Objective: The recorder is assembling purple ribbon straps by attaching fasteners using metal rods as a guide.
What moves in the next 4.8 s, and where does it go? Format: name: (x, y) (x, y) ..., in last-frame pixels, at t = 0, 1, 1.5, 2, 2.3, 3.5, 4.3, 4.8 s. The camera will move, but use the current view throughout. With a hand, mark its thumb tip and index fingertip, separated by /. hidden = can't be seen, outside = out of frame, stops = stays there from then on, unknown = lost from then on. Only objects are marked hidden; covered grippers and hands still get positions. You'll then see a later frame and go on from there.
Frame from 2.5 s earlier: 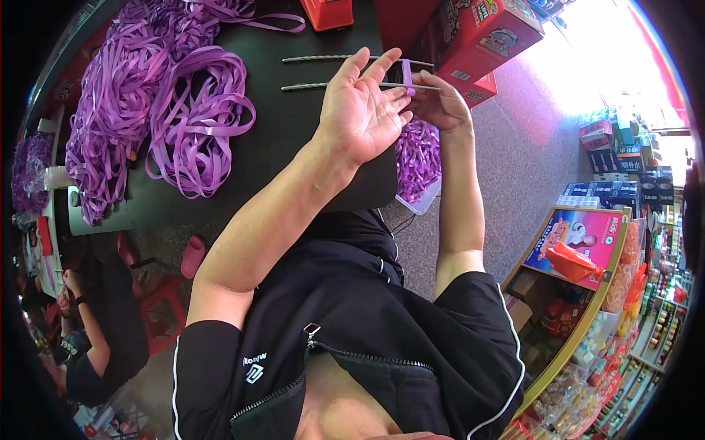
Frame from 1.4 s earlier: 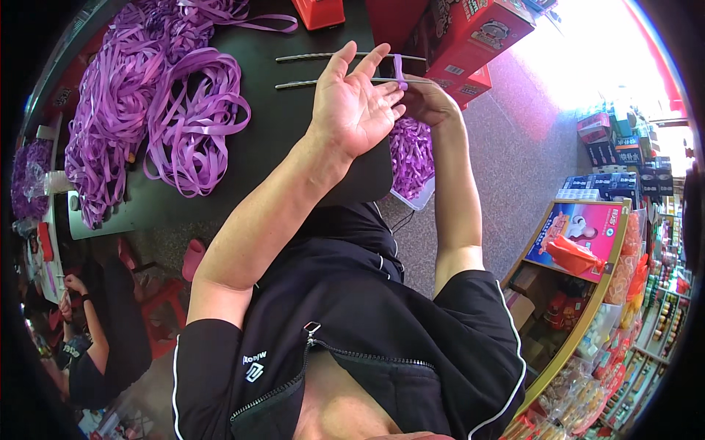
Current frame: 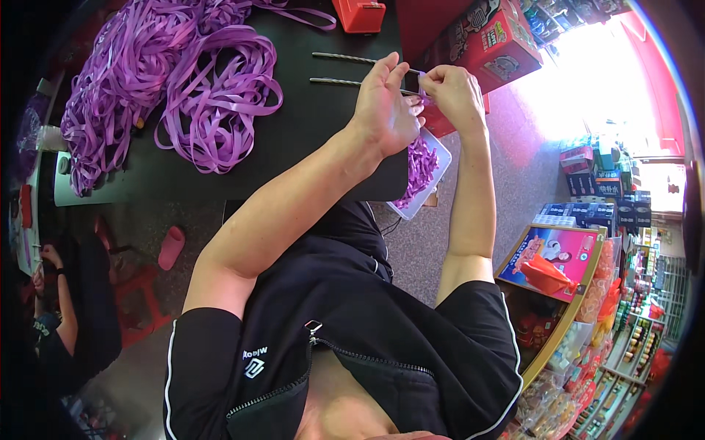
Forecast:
purple ribbon strap: hidden hidden hidden hidden hidden hidden (210, 89) (215, 68)
right hand: (424, 78)/(431, 83) (425, 81)/(431, 85) (429, 90)/(428, 90) (423, 83)/(417, 90) (448, 74)/(444, 80) (428, 120)/(431, 114) (219, 84)/(209, 76) (215, 38)/(201, 34)

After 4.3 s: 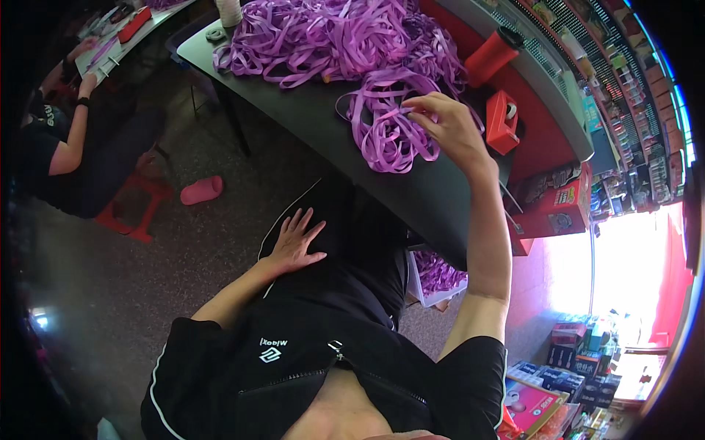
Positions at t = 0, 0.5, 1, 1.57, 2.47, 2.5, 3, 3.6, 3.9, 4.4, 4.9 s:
purple ribbon strap: (405, 111) (436, 107) (521, 106) (532, 110) (522, 126) (522, 125) (520, 128) (519, 89) (507, 138) (514, 118) (520, 167)
small loose bunch of purple ribbons: (391, 121) (391, 121) (391, 121) (396, 123) (382, 113) (387, 115) (393, 129) (378, 111) (389, 121) (395, 116) (395, 116)
left hand: (322, 256)/(323, 222) (321, 256)/(323, 224) (381, 199)/(393, 189) (401, 98)/(403, 95) (369, 42)/(377, 33) (377, 51)/(388, 39) (435, 108)/(445, 106) (372, 38)/(373, 32) (396, 83)/(424, 66) (475, 119)/(490, 114) (465, 189)/(480, 189)
right hand: (415, 115)/(411, 103) (453, 92)/(447, 81) (565, 130)/(569, 122) (574, 137)/(578, 131) (577, 144)/(579, 136) (577, 143)/(578, 135) (575, 139)/(577, 132) (581, 153)/(582, 148) (571, 138)/(572, 131) (568, 132)/(572, 114) (576, 142)/(577, 133)

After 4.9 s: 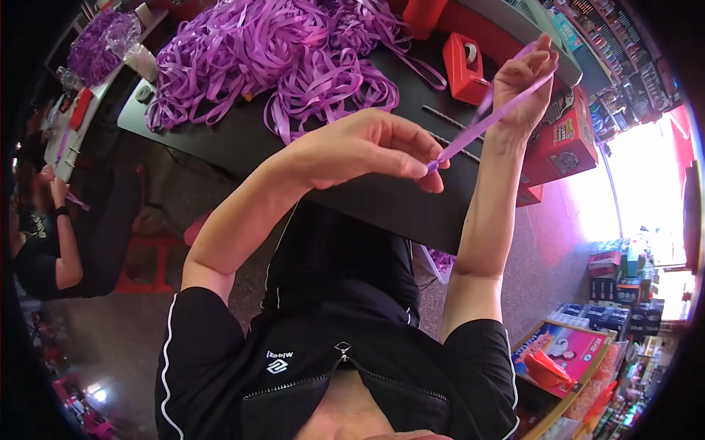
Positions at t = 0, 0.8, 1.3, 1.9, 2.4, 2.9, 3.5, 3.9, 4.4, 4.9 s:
purple ribbon strap: (490, 119) (474, 134) (510, 256) (500, 252) (514, 169) (491, 161) (489, 164) (473, 177) (454, 182) (464, 194)
left hand: (419, 173)/(443, 164) (387, 213)/(409, 192) (501, 258)/(507, 264) (504, 245)/(504, 237) (523, 146)/(523, 148) (507, 150)/(503, 146) (499, 150)/(495, 146) stops
right hand: (556, 67)/(554, 55) (559, 73)/(546, 51) (544, 241)/(548, 229) (511, 245)/(505, 245) (515, 168)/(510, 169) (496, 161)/(490, 163) (482, 160)/(484, 153) (454, 191)/(451, 188) (420, 217)/(419, 215) (424, 250)/(427, 244)

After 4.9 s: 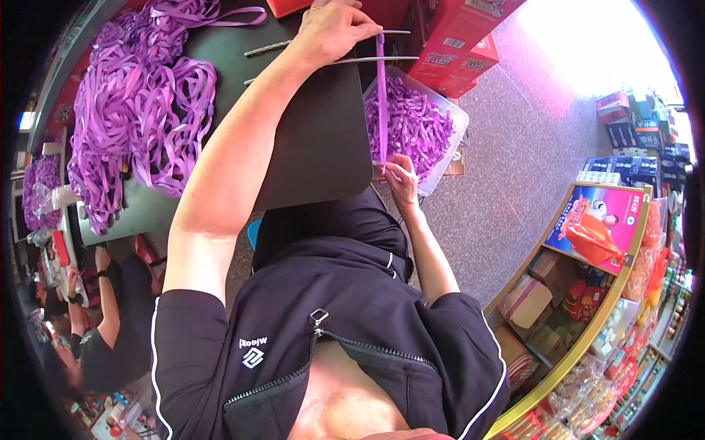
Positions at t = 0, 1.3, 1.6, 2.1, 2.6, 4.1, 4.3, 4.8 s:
purple ribbon strap: (382, 99) outside (385, 3) (400, 60) (390, 92) (387, 30) (390, 35) (400, 50)
left hand: (372, 28)/(372, 27) (379, 32)/(376, 30) (368, 42)/(376, 34) (370, 40)/(373, 33) stops

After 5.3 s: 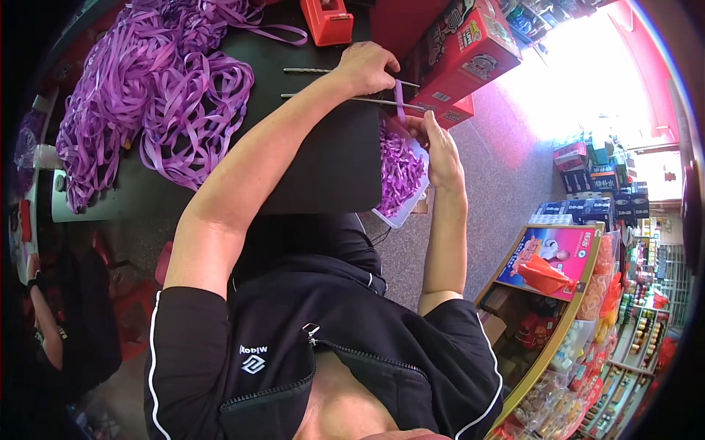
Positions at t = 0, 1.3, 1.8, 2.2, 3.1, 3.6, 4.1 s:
left hand: (387, 78)/(394, 69) (379, 64)/(395, 79) (385, 63)/(410, 76) (386, 65)/(408, 80) (390, 63)/(413, 79) (391, 62)/(423, 75) (391, 62)/(417, 67)
right hand: (431, 112)/(403, 121) (431, 41)/(420, 36) outside/(341, 8) outside/(358, 2) outside/(364, 0) (357, 18)/(358, 26) (354, 22)/(355, 26)

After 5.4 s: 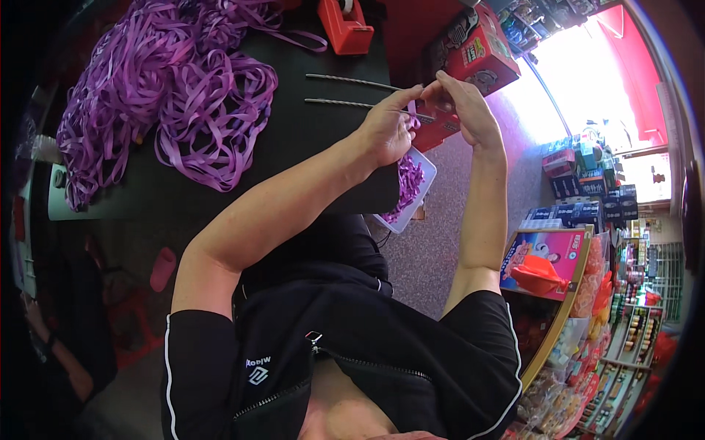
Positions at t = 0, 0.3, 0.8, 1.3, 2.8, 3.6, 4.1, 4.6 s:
left hand: (416, 84)/(423, 88) (421, 96)/(416, 98) (419, 96)/(417, 97) (402, 87)/(407, 85) (403, 87)/(401, 90) (397, 88)/(402, 90) stops
right hand: (441, 73)/(425, 92) (434, 85)/(421, 104) (437, 104)/(424, 99) (421, 96)/(417, 98) (406, 110)/(389, 106) (410, 114)/(396, 107) (425, 105)/(407, 107) (440, 102)/(424, 110)

